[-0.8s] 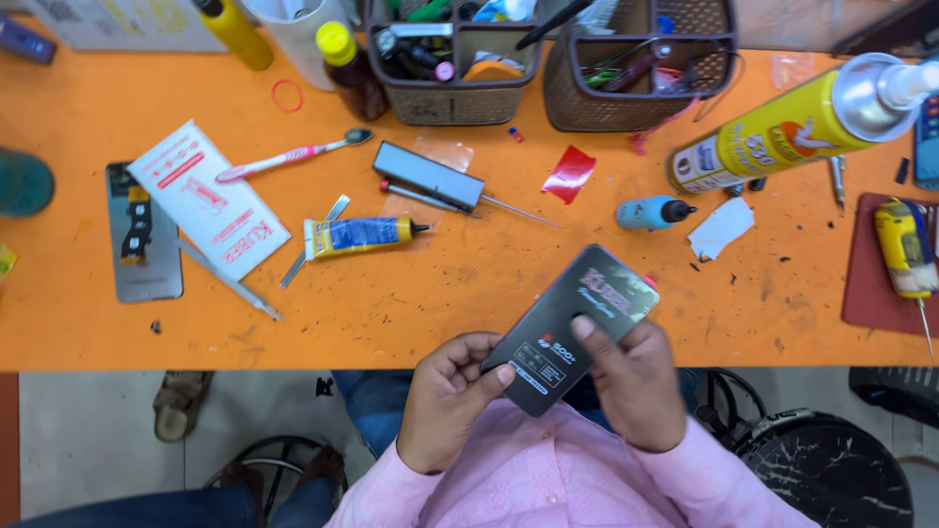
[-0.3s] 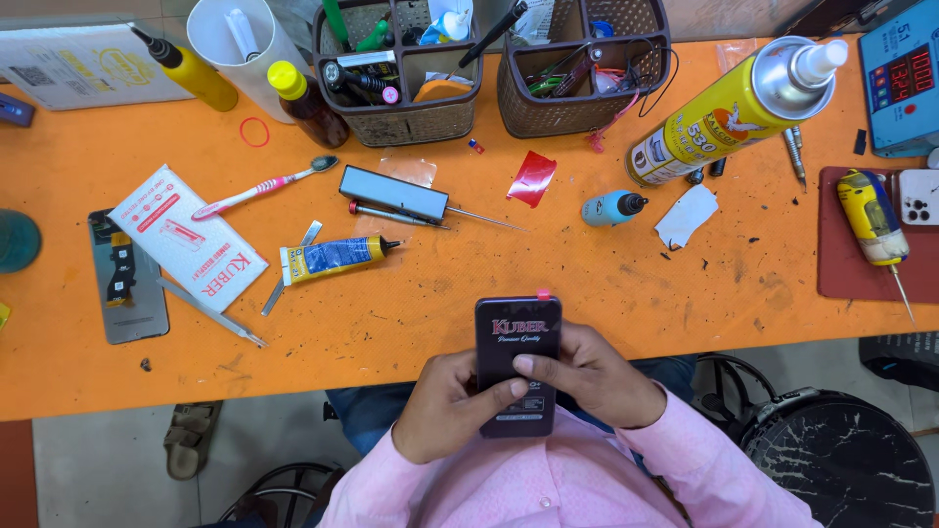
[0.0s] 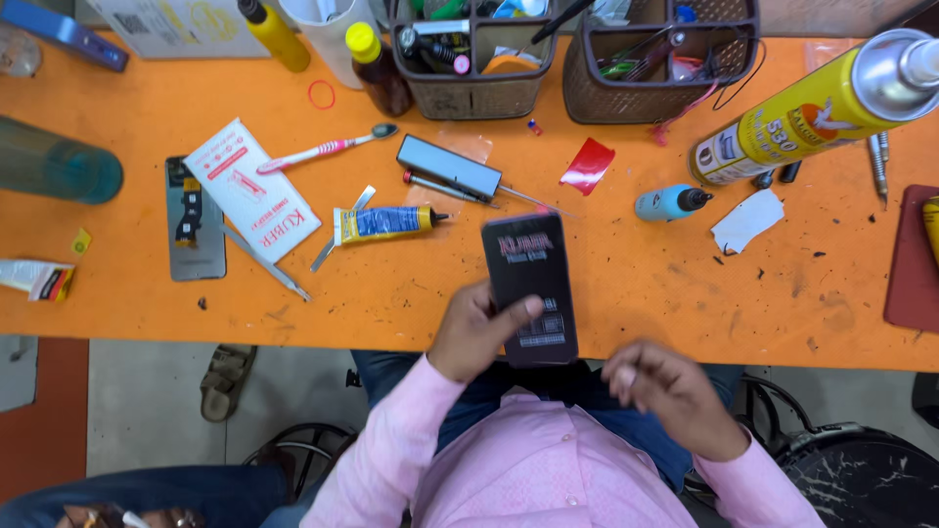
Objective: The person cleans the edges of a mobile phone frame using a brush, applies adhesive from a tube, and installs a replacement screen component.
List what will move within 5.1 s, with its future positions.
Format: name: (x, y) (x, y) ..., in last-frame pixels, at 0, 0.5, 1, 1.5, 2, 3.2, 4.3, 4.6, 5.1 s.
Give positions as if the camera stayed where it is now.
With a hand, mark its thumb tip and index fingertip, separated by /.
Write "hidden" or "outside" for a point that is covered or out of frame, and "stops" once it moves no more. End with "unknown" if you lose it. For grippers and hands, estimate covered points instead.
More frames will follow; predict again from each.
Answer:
black phone with Kuber screen film: (530, 289) (505, 252) (504, 258) (511, 256) (511, 261) (505, 265) stops
bunch of red and yellow rubber bands: hidden hidden hidden hidden hidden hidden (664, 345) (611, 273) (611, 273)
left hand: (537, 304)/(545, 292) (515, 270)/(519, 258) (514, 279)/(519, 267) (522, 276)/(524, 266) (521, 279)/(523, 269) (515, 283)/(518, 272) stops
right hand: (616, 373)/(603, 366) (542, 386)/(535, 354) (508, 384)/(527, 350) (562, 397)/(558, 388) (569, 314)/(577, 294) (568, 314)/(577, 295) (669, 403)/(655, 345) (624, 324)/(626, 303) (565, 351)/(571, 326)

